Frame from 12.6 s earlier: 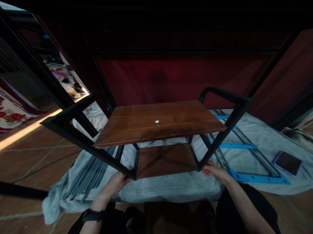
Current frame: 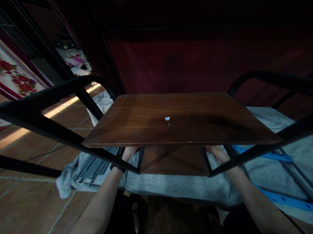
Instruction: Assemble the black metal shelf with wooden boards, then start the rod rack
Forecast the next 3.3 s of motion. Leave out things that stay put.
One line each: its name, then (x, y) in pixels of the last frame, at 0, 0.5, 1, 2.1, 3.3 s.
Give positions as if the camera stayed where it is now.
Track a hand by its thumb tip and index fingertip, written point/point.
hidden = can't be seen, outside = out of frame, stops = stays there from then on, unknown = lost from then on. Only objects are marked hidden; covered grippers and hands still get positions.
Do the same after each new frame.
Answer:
black metal shelf with wooden boards: (171, 133) (172, 130) (171, 127) (177, 124) (179, 125)

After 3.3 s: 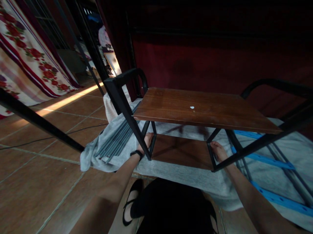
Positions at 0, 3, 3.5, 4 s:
black metal shelf with wooden boards: (189, 122) (184, 128) (183, 128) (186, 126)
left hand: (153, 136)/(155, 137) (148, 155)/(145, 157) (150, 155)/(145, 158) (132, 108)/(131, 108)

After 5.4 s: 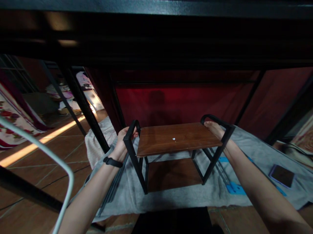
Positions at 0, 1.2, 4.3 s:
left hand: (138, 129)/(137, 130) (140, 131)/(138, 127) (135, 150)/(137, 150)
right hand: (203, 123)/(206, 128) (203, 123)/(204, 126) (213, 137)/(214, 137)

